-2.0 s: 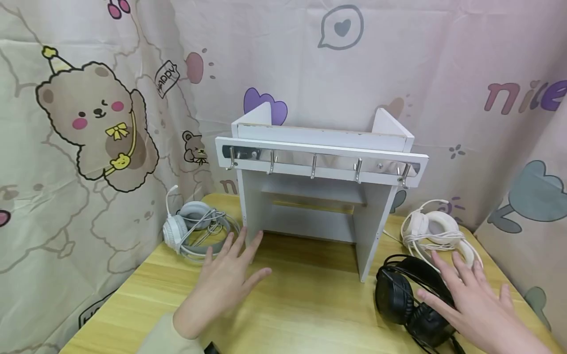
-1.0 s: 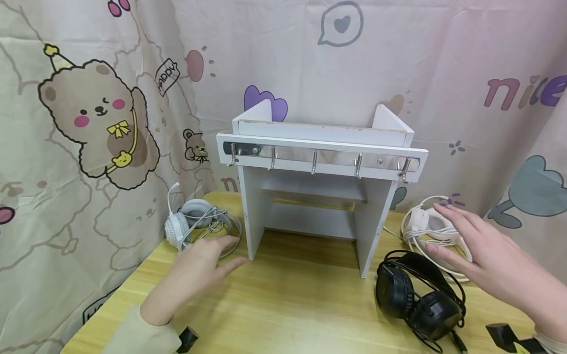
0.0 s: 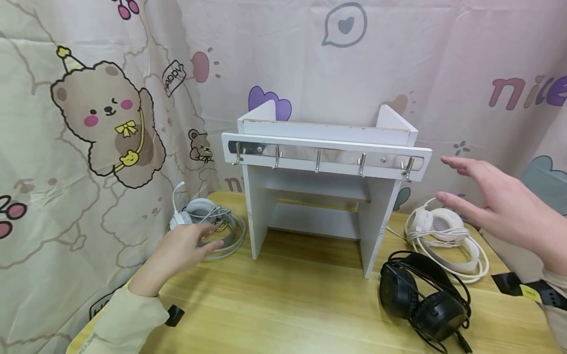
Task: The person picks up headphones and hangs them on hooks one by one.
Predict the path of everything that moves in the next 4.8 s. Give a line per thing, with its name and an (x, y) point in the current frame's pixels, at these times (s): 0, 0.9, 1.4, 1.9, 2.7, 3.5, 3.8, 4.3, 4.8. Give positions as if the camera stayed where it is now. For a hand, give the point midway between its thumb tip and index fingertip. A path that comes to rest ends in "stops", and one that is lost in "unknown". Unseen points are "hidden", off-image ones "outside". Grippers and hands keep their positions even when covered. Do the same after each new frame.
left hand: (213, 239) (196, 234) (194, 233) (194, 234) (197, 235) (199, 236) (201, 239) (206, 244) (206, 254)
right hand: (438, 178) (424, 141) (412, 136) (404, 137) (396, 141) stops

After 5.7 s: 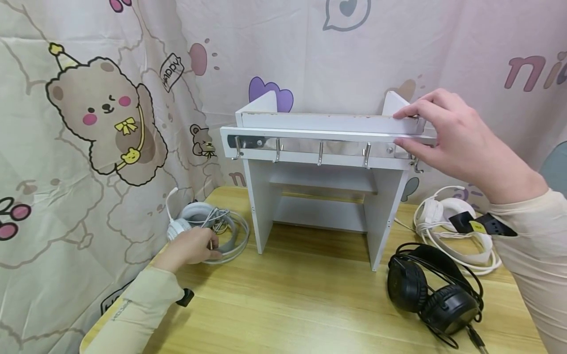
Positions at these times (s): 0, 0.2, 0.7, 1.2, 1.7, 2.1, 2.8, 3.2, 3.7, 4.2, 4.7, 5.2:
light gray headset with microphone: (206, 228) (206, 229) (204, 235) (206, 242) (209, 241) (211, 240) (212, 241) (210, 244) (207, 243) (205, 242) (203, 241) (200, 242)
left hand: (211, 258) (214, 259) (218, 262) (222, 227) (225, 215) (228, 217) (226, 220) (227, 224) (224, 221) (223, 220) (221, 216) (216, 210)

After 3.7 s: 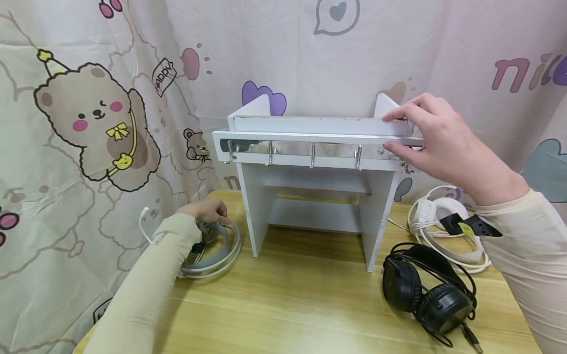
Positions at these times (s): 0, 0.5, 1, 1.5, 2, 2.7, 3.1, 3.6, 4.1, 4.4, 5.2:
light gray headset with microphone: (202, 248) (200, 247) (197, 246) (194, 247) (197, 247) (205, 248) (206, 248) (205, 247) (204, 248) (206, 247) (220, 242)
left hand: (219, 225) (218, 224) (215, 220) (211, 215) (208, 209) (204, 204) (206, 201) (200, 207) (193, 210) (196, 206) (200, 203)

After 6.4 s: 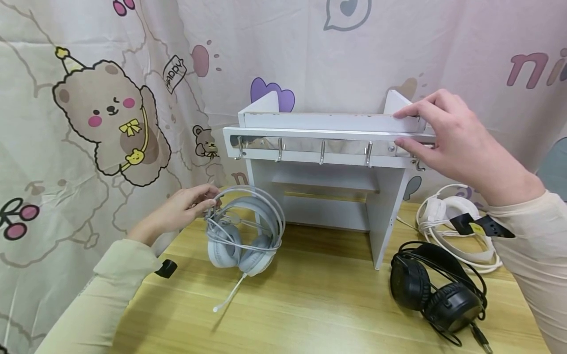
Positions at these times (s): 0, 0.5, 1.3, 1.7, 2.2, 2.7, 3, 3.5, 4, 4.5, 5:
light gray headset with microphone: (245, 232) (251, 226) (260, 214) (260, 206) (262, 199) (264, 197) (264, 199) stops
left hand: (210, 201) (213, 197) (215, 186) (212, 179) (212, 172) (217, 170) (219, 172) (217, 175) stops

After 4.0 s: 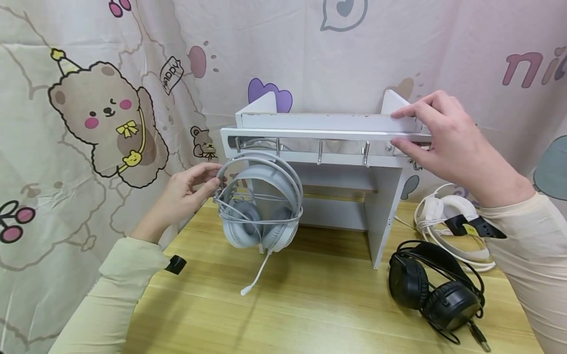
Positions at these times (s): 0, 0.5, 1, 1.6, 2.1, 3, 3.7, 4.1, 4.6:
left hand: (214, 176) (213, 175) (211, 175) (210, 166) (207, 157) (200, 136) (205, 124) (213, 120) (226, 117)
right hand: (393, 130) (393, 130) (393, 130) (394, 133) (394, 135) (405, 152) (415, 177) (419, 196) (428, 211)

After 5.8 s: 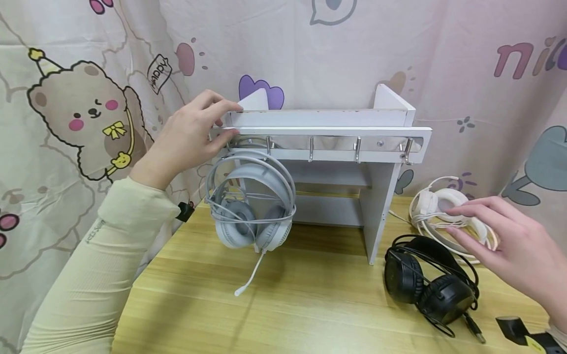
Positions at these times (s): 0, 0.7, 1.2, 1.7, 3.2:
right hand: (449, 226) (455, 228) (459, 225) (463, 231) (464, 268)

